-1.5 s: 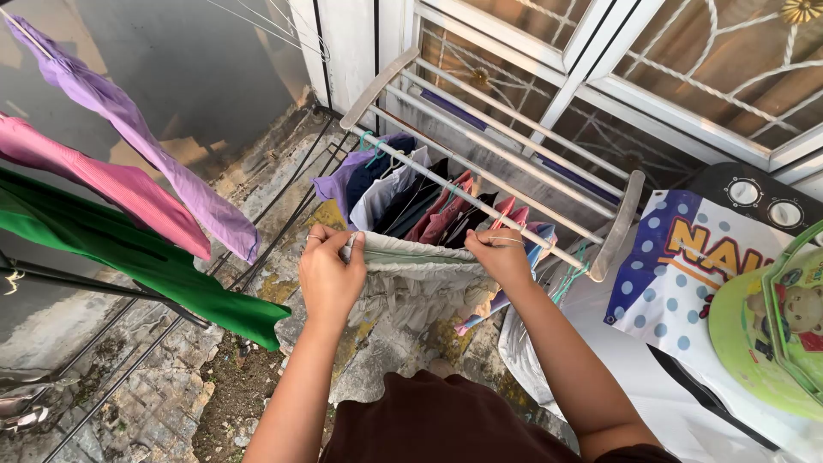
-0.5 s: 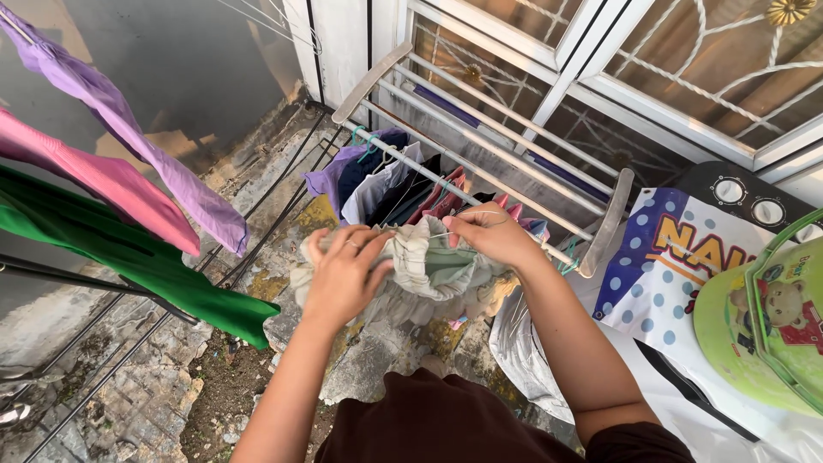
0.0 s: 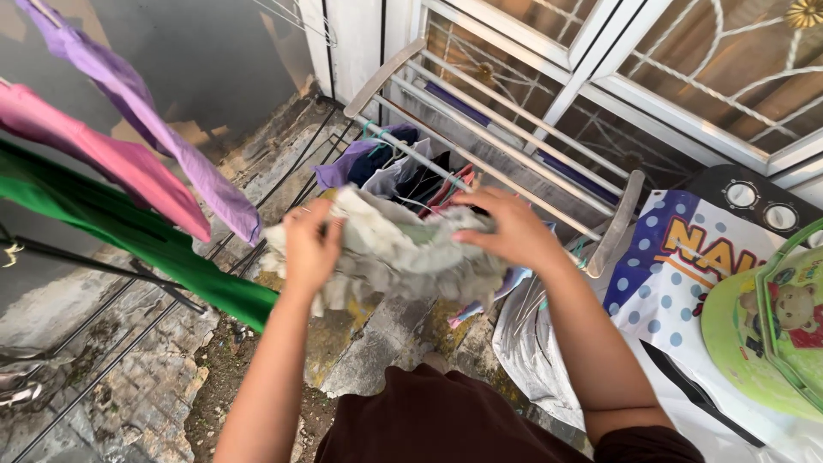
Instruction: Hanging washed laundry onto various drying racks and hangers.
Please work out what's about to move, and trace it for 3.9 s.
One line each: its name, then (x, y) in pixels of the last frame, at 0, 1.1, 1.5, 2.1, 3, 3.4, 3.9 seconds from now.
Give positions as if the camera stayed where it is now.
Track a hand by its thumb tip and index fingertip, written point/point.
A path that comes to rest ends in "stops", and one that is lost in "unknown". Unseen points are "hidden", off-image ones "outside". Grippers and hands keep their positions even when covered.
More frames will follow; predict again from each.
cream ruffled skirt: (399, 255) (344, 284) (333, 211) (183, 67) (253, 124) stops
thin wire hanger: (422, 206) (315, 181) (290, 107) outside outside outside hidden
left hand: (341, 219)/(336, 209) (246, 222)/(239, 214) (212, 179)/(197, 154) (117, 157)/(94, 138) (249, 224)/(244, 213) (344, 248)/(343, 238) (496, 297)/(502, 285)
right hand: (452, 238)/(455, 194) (401, 218)/(417, 219) (368, 149)/(372, 136) (187, 21)/outside (303, 220)/(312, 173) (369, 241)/(377, 210) (563, 274)/(580, 250)

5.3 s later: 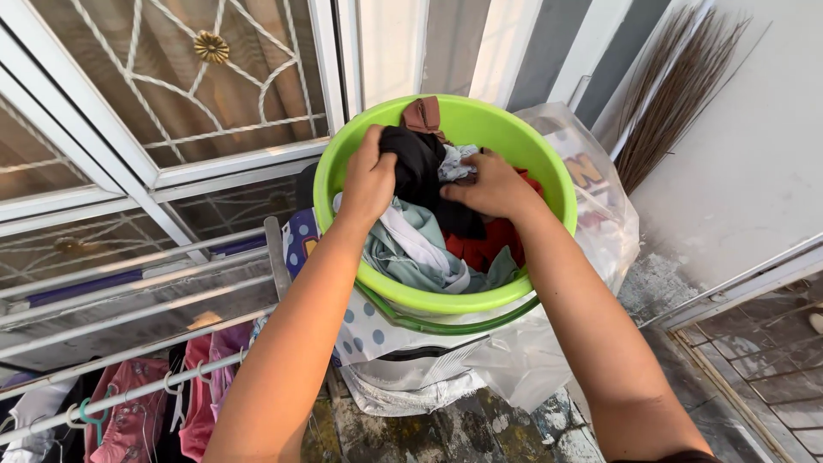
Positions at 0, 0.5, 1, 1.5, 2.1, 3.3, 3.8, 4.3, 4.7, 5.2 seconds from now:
black ribbed garment: (418, 174) (439, 224) (424, 188) (400, 188) (398, 200) outside outside outside outside outside
left hand: (384, 152)/(381, 134) (428, 166)/(431, 186) (421, 152)/(395, 129) (373, 137)/(354, 115) (358, 125)/(358, 116) outside outside outside outside outside
right hand: (456, 180)/(464, 162) (435, 207)/(474, 177) (439, 173)/(441, 147) (433, 230)/(433, 179) (435, 199)/(433, 172) outside outside outside outside outside

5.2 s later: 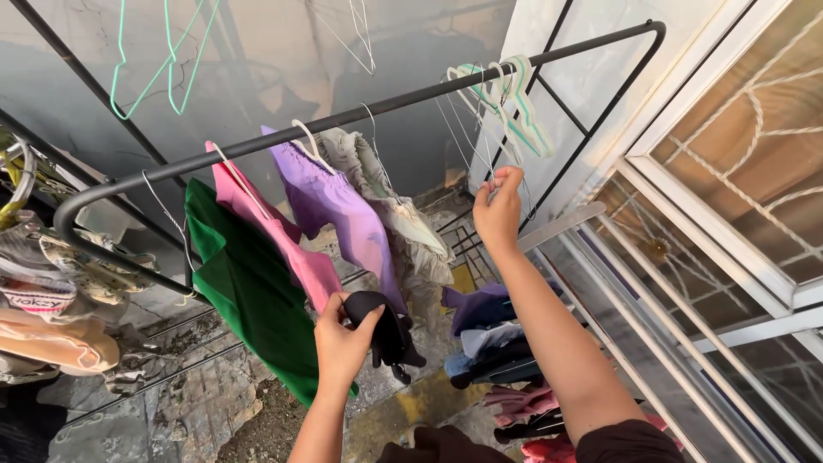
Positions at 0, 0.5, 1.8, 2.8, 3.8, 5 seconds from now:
black ribbed garment: (386, 332) (373, 342) (409, 337) (443, 362) (538, 337) (379, 189)
thin wire hanger: (469, 148) (480, 174) (426, 314) (492, 323) (572, 279) (401, 115)
left hand: (377, 305)/(361, 305) (375, 296)/(356, 296) (350, 261)/(349, 257) (421, 330)/(421, 325) (451, 237)/(453, 213) (352, 230)/(360, 211)
right hand: (486, 185)/(500, 171) (474, 223)/(491, 224) (473, 314)/(482, 340) (474, 309)/(496, 348) (579, 273)/(578, 294) (399, 129)/(393, 135)

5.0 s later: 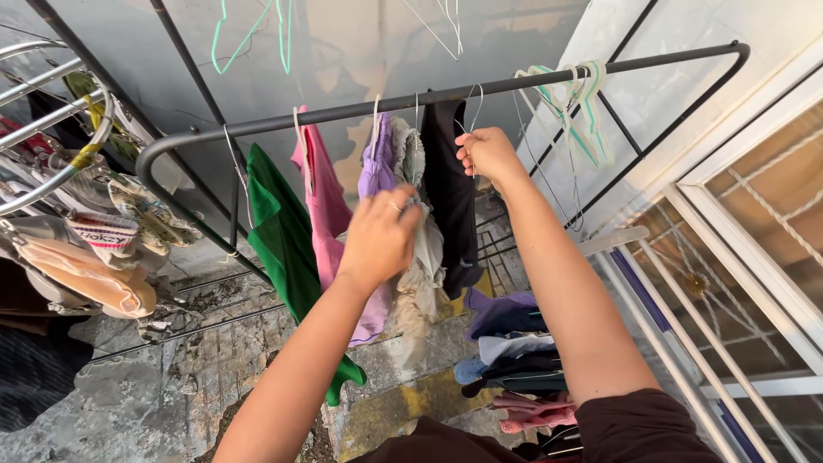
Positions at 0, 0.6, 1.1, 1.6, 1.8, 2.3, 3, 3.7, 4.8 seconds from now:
cream ruffled skirt: (419, 257) (419, 257) (419, 257) (419, 257) (419, 257) (391, 235) (396, 230) (397, 233) (414, 251)
thin wire hanger: (417, 118) (417, 118) (417, 118) (417, 118) (417, 118) (397, 140) (395, 135) (400, 132) (418, 129)
black ribbed garment: (450, 199) (439, 194) (439, 194) (439, 194) (439, 194) (439, 194) (429, 207) (446, 221) (446, 221)
thin wire hanger: (471, 126) (451, 136) (451, 136) (451, 136) (451, 136) (451, 136) (435, 135) stops
pink top on hanger: (324, 206) (329, 189) (295, 239) (286, 237) (286, 237) (295, 218) (314, 218) (290, 238) (290, 238)
lilac garment on hanger: (375, 167) (375, 167) (343, 221) (328, 223) (326, 232) (329, 228) (329, 228) (347, 206) (330, 250)
dark green garment on hanger: (283, 244) (283, 244) (283, 244) (271, 286) (274, 287) (240, 268) stops
left hand: (410, 233)/(421, 216) (309, 177)/(286, 158) (263, 186)/(264, 194) (221, 223)/(211, 197) (250, 217)/(233, 204) (319, 221)/(304, 203) (296, 230)/(272, 197) (333, 218)/(327, 186) (473, 420)/(476, 380)
right hand: (464, 138)/(456, 144) (451, 142)/(468, 119) (372, 174)/(377, 158) (345, 183)/(344, 161) (330, 187)/(334, 168) (402, 183)/(403, 177) (438, 177)/(434, 166) (398, 207)/(397, 185) (499, 374)/(504, 360)

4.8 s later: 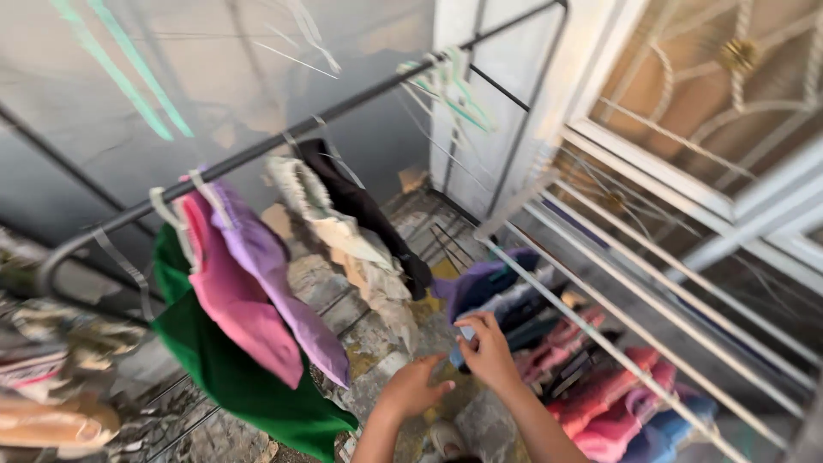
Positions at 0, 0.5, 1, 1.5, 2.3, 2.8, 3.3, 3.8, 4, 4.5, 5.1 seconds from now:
mint garment with white collar: hidden hidden outside outside outside outside outside outside (635, 420) (493, 407) (477, 394)
left hand: (450, 387)/(442, 352) outside/(602, 427) outside outside outside outside outside (719, 428)/(743, 450) (696, 443)/(671, 443) (469, 351)/(470, 346) (440, 345)/(457, 350)
right hand: (458, 338)/(457, 324) (726, 444)/(740, 429) outside outside outside outside outside (752, 460)/(751, 425) (719, 457)/(710, 442) outside/(539, 450) (506, 337)/(488, 332)

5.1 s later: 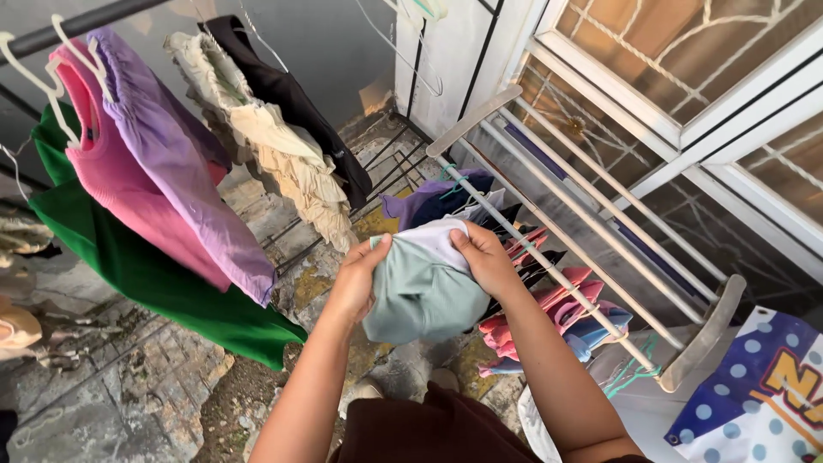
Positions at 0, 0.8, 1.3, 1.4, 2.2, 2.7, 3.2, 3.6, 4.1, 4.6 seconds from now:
mint garment with white collar: (422, 283) (416, 276) (414, 271) (414, 274) (397, 265) (395, 261) (357, 276) (427, 251) (407, 255) (405, 262)
left hand: (387, 236)/(405, 242) (405, 248)/(418, 255) (413, 254)/(422, 260) (414, 256)/(422, 260) (395, 252)/(408, 256) (363, 245)/(377, 250) (355, 251)/(380, 232) (420, 294)/(407, 259) (406, 252)/(403, 258) (409, 249)/(410, 259)
right hand: (452, 232)/(438, 231) (442, 232)/(459, 227) (438, 257)/(435, 222) (436, 255)/(439, 239) (429, 268)/(416, 269) (443, 227)/(441, 214) (409, 267)/(407, 247) (444, 201)/(431, 213) (445, 214)/(445, 206) (400, 266)/(393, 260)

